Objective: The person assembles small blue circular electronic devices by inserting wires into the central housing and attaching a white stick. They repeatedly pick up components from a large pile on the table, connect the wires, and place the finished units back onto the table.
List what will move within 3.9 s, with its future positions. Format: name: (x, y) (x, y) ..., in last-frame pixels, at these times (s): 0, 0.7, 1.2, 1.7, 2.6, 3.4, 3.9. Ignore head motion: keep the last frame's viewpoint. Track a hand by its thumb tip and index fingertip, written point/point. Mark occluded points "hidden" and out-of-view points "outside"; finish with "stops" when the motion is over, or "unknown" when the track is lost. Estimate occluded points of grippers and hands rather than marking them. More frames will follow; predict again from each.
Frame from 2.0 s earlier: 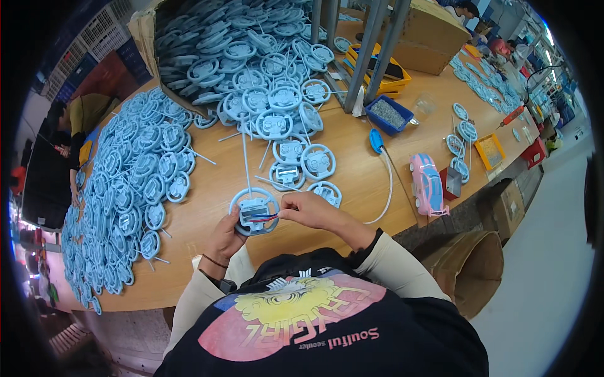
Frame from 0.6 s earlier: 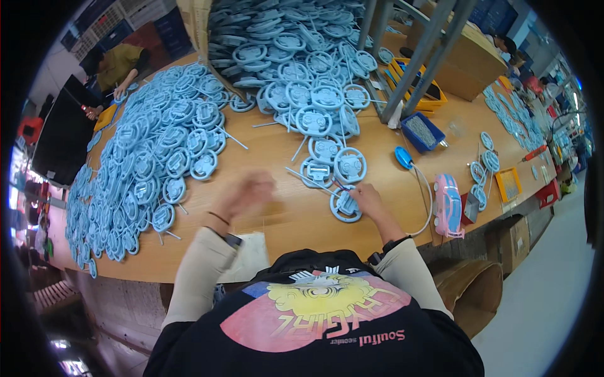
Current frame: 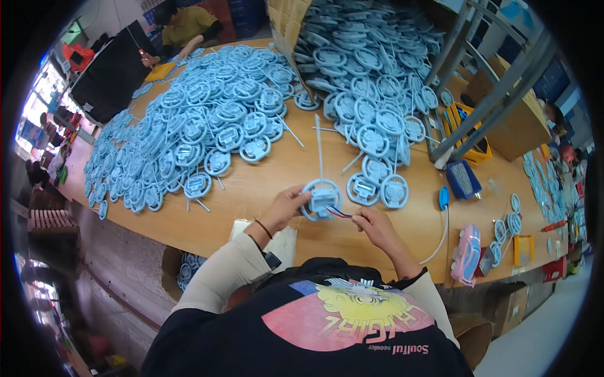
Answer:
white test cable with red and blue leads: (438, 247) (438, 250) (431, 257) (376, 257) (433, 258) (436, 248) (432, 253)
blue toy steering wheel: (321, 199) (335, 207) (328, 210) hidden hidden hidden hidden
blue toy steering wheel: (394, 191) (394, 191) (394, 191) (394, 191) (328, 215) (326, 206) (323, 202)
left hand: (310, 195)/(315, 192) (317, 191)/(324, 194) (307, 192)/(323, 201) (188, 124)/(203, 117) (319, 211)/(323, 210) (312, 196)/(318, 195) (308, 191)/(322, 194)
right hand: (356, 218)/(358, 223) (353, 221)/(356, 223) (341, 223)/(345, 222) (382, 204)/(389, 198) (342, 230)/(343, 222) (352, 221)/(353, 219) (348, 219)/(350, 217)

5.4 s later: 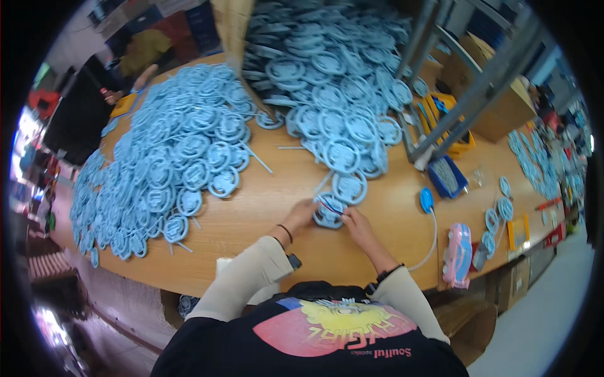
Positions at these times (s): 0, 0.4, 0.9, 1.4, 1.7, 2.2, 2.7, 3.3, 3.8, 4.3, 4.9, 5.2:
white test cable with red and blue leads: (429, 254) (424, 257) (425, 254) (421, 265) (420, 264) (431, 247) (419, 254) (406, 266) (413, 271) (423, 265) (429, 259) (423, 263)
blue toy steering wheel: (328, 211) (278, 235) (299, 229) (297, 233) (289, 241) hidden hidden hidden hidden hidden hidden hidden
blue toy steering wheel: (349, 187) (349, 187) (349, 187) (349, 187) (349, 187) (347, 188) (318, 231) (286, 240) (294, 238) (292, 241) (298, 240) (290, 239)
left hand: (320, 202)/(322, 209) (268, 230)/(274, 229) (282, 224)/(288, 221) (276, 221)/(295, 220) (274, 224)/(285, 226) (285, 180)/(293, 178) (328, 238)/(323, 227) (270, 232)/(279, 228) (276, 229)/(288, 228) (275, 229)/(292, 229) (280, 229)/(298, 227) (273, 231)/(289, 228)
right hand: (344, 217)/(344, 215) (328, 242)/(329, 243) (330, 240)/(328, 240) (323, 245)/(324, 244) (322, 249)/(323, 247) (365, 186)/(361, 190) (325, 227)/(326, 231) (312, 254)/(315, 257) (316, 253)/(317, 253) (315, 252)/(315, 254) (321, 247)/(322, 250) (312, 248)/(312, 251)

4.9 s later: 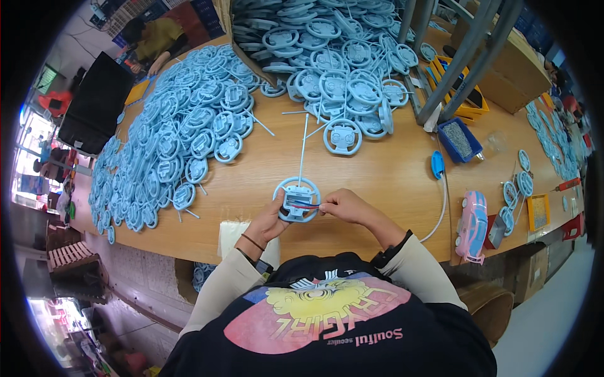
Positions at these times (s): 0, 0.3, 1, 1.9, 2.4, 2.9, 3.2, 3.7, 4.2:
white test cable with red and blue leads: (438, 224) (432, 229) (440, 212) (434, 204) (438, 205) (437, 203) (437, 216) (434, 223) (368, 230)
blue toy steering wheel: (342, 137) (342, 137) (342, 136) (293, 169) (295, 164) (300, 166) (299, 170) (299, 179) hidden
left hand: (279, 189)/(298, 188) (271, 191)/(289, 188) (296, 146)/(300, 145) (292, 174)/(294, 176) (282, 165)/(291, 161) (285, 163)/(295, 161) (277, 166)/(294, 165) (274, 173)/(290, 173) (180, 122)/(196, 115)
right hand: (322, 208)/(323, 213) (312, 210)/(313, 214) (357, 138)/(354, 146) (330, 173)/(331, 182) (329, 183)/(331, 191) (326, 180)/(328, 188) (316, 184)/(318, 189) (314, 192)/(318, 199) (381, 117)/(383, 116)

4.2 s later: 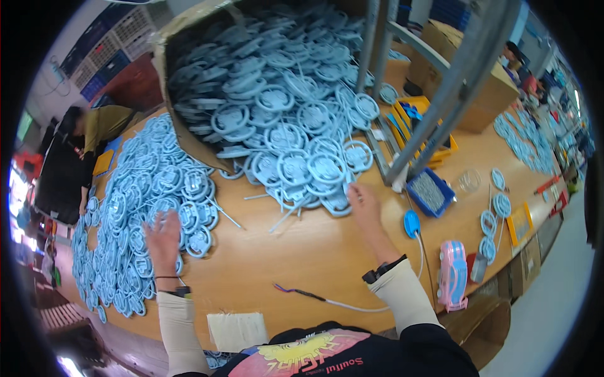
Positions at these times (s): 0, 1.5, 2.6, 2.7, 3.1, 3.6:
white test cable with red and blue leads: (349, 306) hidden (418, 280) (416, 283) (420, 294) (417, 295)
blue toy steering wheel: hidden (265, 285) (255, 279) (250, 279) (239, 289) (275, 286)
left hand: (147, 223)/(162, 211) (269, 190)/(255, 184) (273, 287)/(266, 270) (264, 285)/(260, 271) (229, 286)/(233, 280) (259, 281)/(264, 274)
right hand: (349, 192)/(350, 187) (348, 122)/(364, 107) (299, 305)/(298, 298) (293, 303)/(293, 295) (304, 293)/(306, 291) (300, 293)/(305, 284)

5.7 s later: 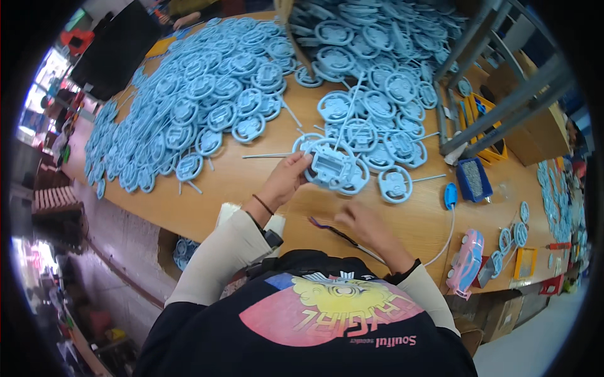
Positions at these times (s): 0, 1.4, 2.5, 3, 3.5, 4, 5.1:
white test cable with red and blue leads: (377, 257) (446, 242) (449, 230) (438, 227) (428, 224) (441, 215) (433, 233)
blue toy steering wheel: (329, 165) (302, 171) (213, 201) stops
blue toy steering wheel: (307, 147) (307, 147) (328, 165) (336, 155) (311, 128) (309, 162) (211, 106)
left hand: (310, 156)/(318, 155) (281, 166)/(297, 161) (311, 168)/(318, 157) (284, 167)/(270, 148) (302, 145)/(310, 138) (290, 160)/(299, 153) (187, 108)/(206, 102)
right hand: (342, 218)/(347, 212) (330, 192)/(331, 191) (340, 175)/(345, 161) (357, 151)/(362, 164) (349, 152)/(349, 155) (344, 177)/(348, 176) (334, 199)/(340, 200)

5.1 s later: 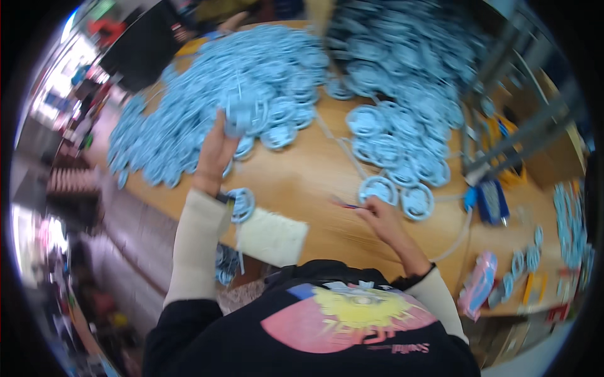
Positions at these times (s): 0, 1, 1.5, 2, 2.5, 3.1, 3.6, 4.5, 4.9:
white test cable with red and blue leads: (451, 248) (450, 263) (434, 262) (409, 245) (409, 245) hidden hidden hidden hidden
blue toy steering wheel: (240, 205) (199, 81) hidden hidden hidden hidden hidden hidden hidden
heap of blue toy steering wheels: (217, 99) (217, 99) (217, 99) (217, 99) (217, 99) (215, 112) (209, 107) (190, 112) (194, 107)
left hand: (220, 111)/(238, 107) (216, 101)/(180, 90) (233, 196)/(210, 190) (232, 196)/(210, 190) (232, 196)/(208, 190) (159, 161)/(144, 165) (155, 131)/(145, 133) (190, 170)/(171, 161) (176, 157)/(174, 140)
right hand: (358, 211)/(364, 213) (376, 215)/(379, 217) (364, 222)/(368, 220) (328, 188)/(330, 179) (323, 178)/(330, 153) (286, 126)/(302, 104) (244, 120)/(247, 110) (216, 178)/(219, 150) (213, 159)/(216, 132)

